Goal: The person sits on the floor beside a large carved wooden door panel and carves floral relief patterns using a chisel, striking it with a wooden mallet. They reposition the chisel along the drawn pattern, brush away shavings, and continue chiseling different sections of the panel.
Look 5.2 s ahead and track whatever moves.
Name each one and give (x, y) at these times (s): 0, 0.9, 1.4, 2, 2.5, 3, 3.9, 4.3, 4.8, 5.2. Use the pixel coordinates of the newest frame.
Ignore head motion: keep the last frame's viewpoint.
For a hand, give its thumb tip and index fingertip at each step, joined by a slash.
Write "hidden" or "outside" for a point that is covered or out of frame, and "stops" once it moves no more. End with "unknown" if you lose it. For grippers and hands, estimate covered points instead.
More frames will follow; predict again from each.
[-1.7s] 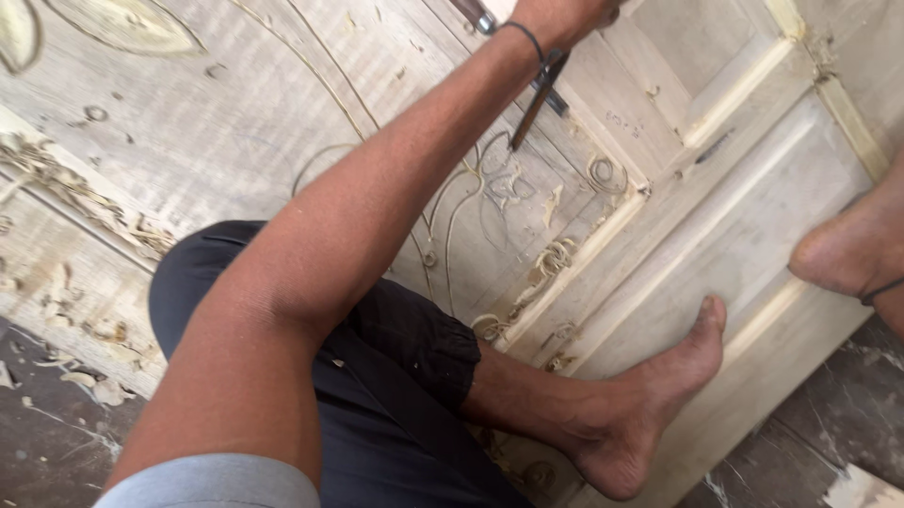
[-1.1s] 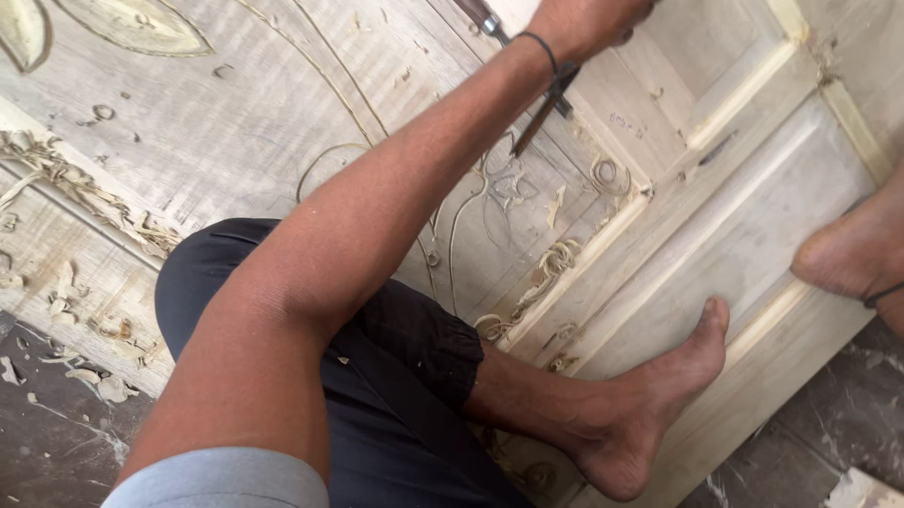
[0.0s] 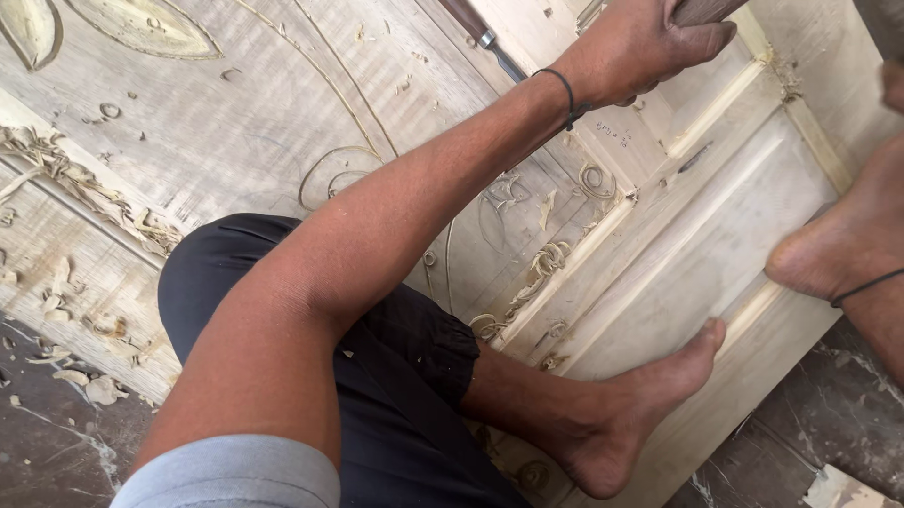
chisel with thick brown wooden handle: (638, 59) (677, 90) (681, 111) (683, 118) (669, 110) (646, 82) (559, 72) (596, 60) (658, 39) (680, 43)
dark wooden block mallet: (890, 31) (880, 121) (895, 214) (895, 260) outside (878, 210) (724, 257) (726, 254) hidden hidden
left hand: (728, 29)/(696, 30) (739, 107)/(739, 93) (739, 147)/(717, 142) (738, 159)/(707, 157) (734, 150)/(708, 148) (706, 97)/(672, 113) (625, 18)/(601, 56) (699, 28)/(673, 49) (739, 21)/(716, 29) (737, 61)/(754, 9)
right hand: (772, 199)/(810, 178) (788, 221)/(823, 204) (814, 228)/(851, 211) (829, 250)/(866, 235) (830, 236)/(837, 238) (803, 229)/(834, 226) (689, 270)/(741, 232) (697, 264)/(753, 215) (767, 195)/(836, 140) (773, 182)/(839, 126)

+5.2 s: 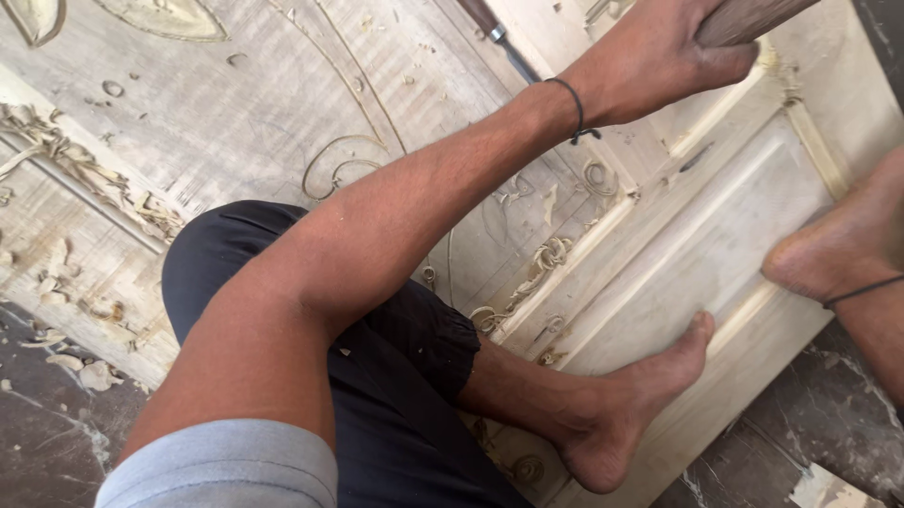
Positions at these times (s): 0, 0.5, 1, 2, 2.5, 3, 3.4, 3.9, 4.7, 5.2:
chisel with thick brown wooden handle: (685, 45) (631, 48) (607, 70) (674, 50) (676, 51) (681, 59) (693, 80) (693, 93) (698, 116) (597, 60)
dark wooden block mallet: hidden hidden (886, 194) (883, 217) (885, 176) (888, 135) (890, 114) (873, 160) (887, 205) (843, 224)
left hand: (741, 64)/(759, 14) (725, 17)/(692, 43) (738, 6)/(701, 41) (749, 42)/(728, 34) (751, 48)/(737, 38) (743, 75)/(748, 50) (734, 103)/(735, 69) (730, 121)/(729, 102) (726, 149)/(715, 143) (700, 11)/(679, 35)
right hand: (771, 184)/(836, 132) (772, 189)/(827, 142) (801, 136)/(860, 87) (785, 139)/(826, 100) (778, 150)/(811, 117) (795, 165)/(821, 139) (794, 174)/(814, 149) (787, 232)/(802, 212) (820, 234)/(823, 224) (779, 238)/(861, 194)

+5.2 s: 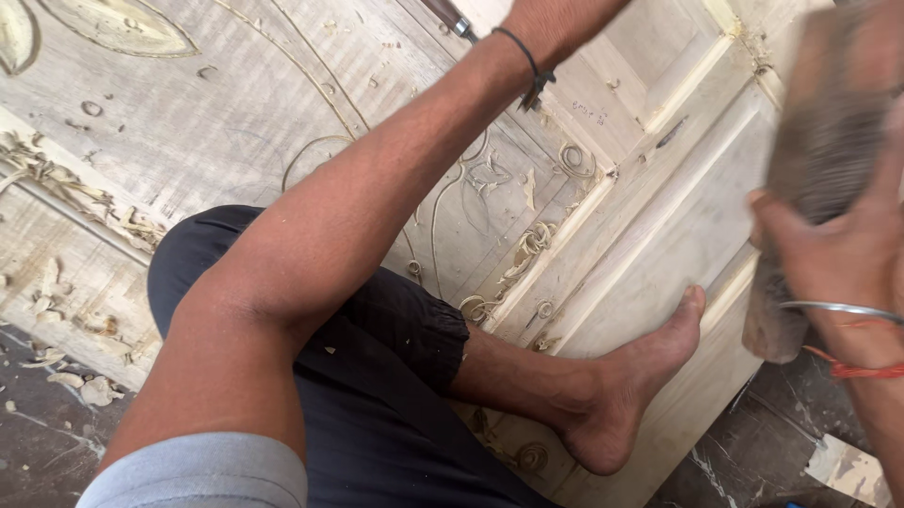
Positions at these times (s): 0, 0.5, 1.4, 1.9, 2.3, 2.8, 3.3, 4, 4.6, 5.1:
chisel with thick brown wooden handle: (554, 38) outside (389, 43) outside outside outside outside outside (336, 16) (352, 79)
dark wooden block mallet: (819, 181) (691, 204) (686, 203) (698, 206) (698, 206) (698, 206) (698, 206) (698, 206) (698, 206) (699, 195)
left hand: outside/(641, 11) outside outside outside outside outside outside outside outside outside/(362, 44)
right hand: (757, 200)/(835, 149) (661, 218)/(704, 166) (657, 218)/(701, 172) (699, 121)/(700, 124) outside/(798, 86) outside/(807, 80) outside/(786, 91) (788, 121)/(822, 106) (693, 90)/(659, 150) (683, 171)/(722, 139)

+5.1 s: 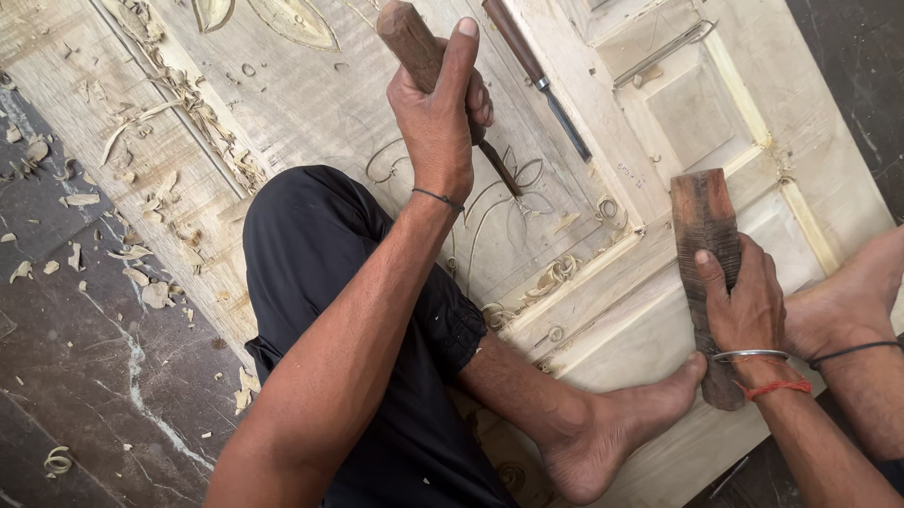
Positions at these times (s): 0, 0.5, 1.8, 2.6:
chisel with thick brown wooden handle: (455, 102) (485, 103) (511, 101) (515, 106)
left hand: (468, 35)/(469, 79) (501, 44)/(503, 85) (554, 60)/(547, 89) (559, 66)/(549, 99)
right hand: (700, 252)/(740, 235) (701, 254)/(738, 239) (680, 288)/(736, 257) (682, 287)/(734, 263)

